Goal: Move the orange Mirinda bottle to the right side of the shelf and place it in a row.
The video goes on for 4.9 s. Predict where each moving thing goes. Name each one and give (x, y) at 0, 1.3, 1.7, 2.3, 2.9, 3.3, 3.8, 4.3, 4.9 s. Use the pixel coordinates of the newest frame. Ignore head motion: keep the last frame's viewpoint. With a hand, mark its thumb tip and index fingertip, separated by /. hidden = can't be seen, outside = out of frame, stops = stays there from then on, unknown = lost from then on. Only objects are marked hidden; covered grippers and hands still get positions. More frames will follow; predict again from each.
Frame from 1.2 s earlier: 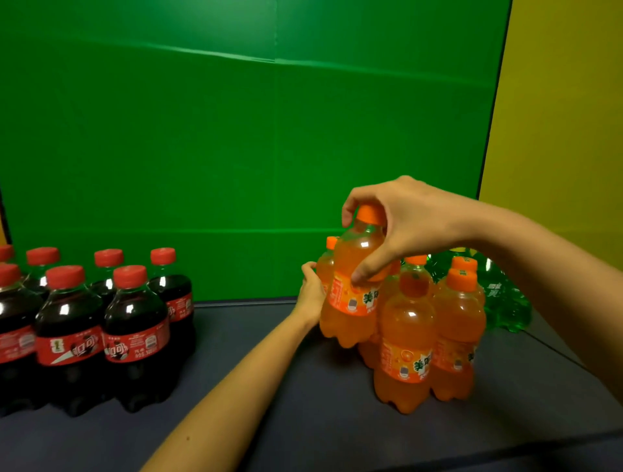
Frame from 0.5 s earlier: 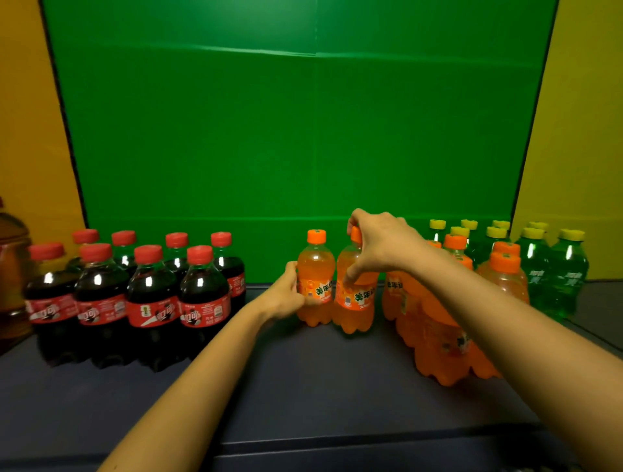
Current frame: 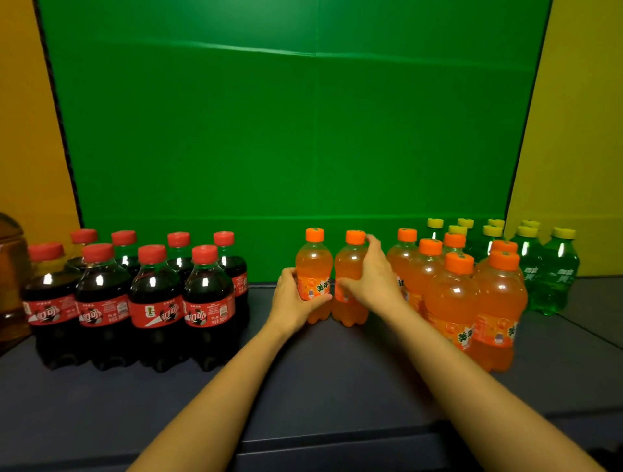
orange Mirinda bottle: (313, 276) (309, 262) stops
orange Mirinda bottle: (422, 287) (422, 287) (428, 290) (335, 301) (309, 301) (314, 304) stops
orange Mirinda bottle: (454, 313) (454, 313) (471, 333) (411, 301) (357, 300) stops
orange Mirinda bottle: (403, 268) (403, 268) (403, 268) (403, 268) (403, 268) (403, 268) (403, 268) (421, 275) (412, 272)
orange Mirinda bottle: (453, 249) (453, 249) (453, 249) (453, 249) (453, 249) (453, 249) (453, 249) (461, 279) (458, 271)
left hand: (331, 296)/(304, 270) (426, 311)/(408, 271) (443, 295)/(411, 277) (345, 323)/(332, 276) (321, 320)/(304, 278) (328, 304)/(291, 253) (426, 230)/(409, 187) (411, 268)/(416, 241) (404, 269)/(390, 231)
right hand: (338, 280)/(365, 232) (421, 319)/(481, 269) (430, 347)/(484, 302) (387, 308)/(407, 279) (333, 313)/(357, 278) (350, 296)/(385, 253) (459, 212)/(447, 198) (463, 268)/(434, 250) (430, 270)/(422, 241)

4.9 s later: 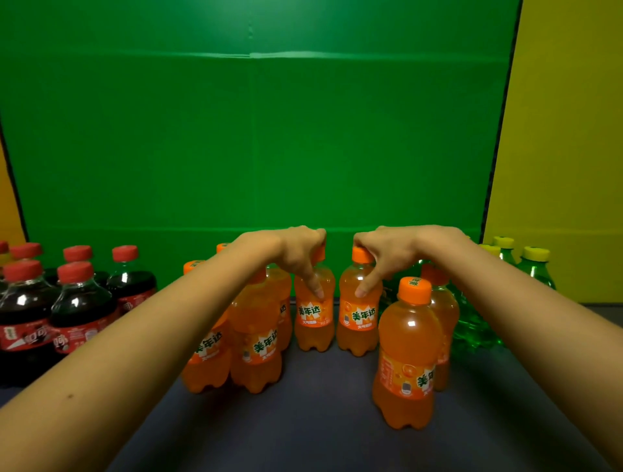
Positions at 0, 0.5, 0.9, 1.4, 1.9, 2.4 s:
orange Mirinda bottle: (314, 300) (302, 297) stops
orange Mirinda bottle: (408, 353) (408, 353) (408, 353) (326, 338) (318, 330) (319, 332)
orange Mirinda bottle: (443, 316) (443, 316) (442, 322) (399, 332) (374, 332) (374, 331)
left hand: (325, 293)/(323, 248) (370, 274)/(367, 243) (441, 400)/(407, 318) (351, 371)/(320, 306) (349, 363)/(306, 280) (257, 349)/(168, 285)
right hand: (354, 296)/(358, 260) (397, 255)/(393, 236) (437, 320)/(441, 282) (390, 357)/(405, 296) (364, 359)/(379, 298) (339, 367)/(390, 279)

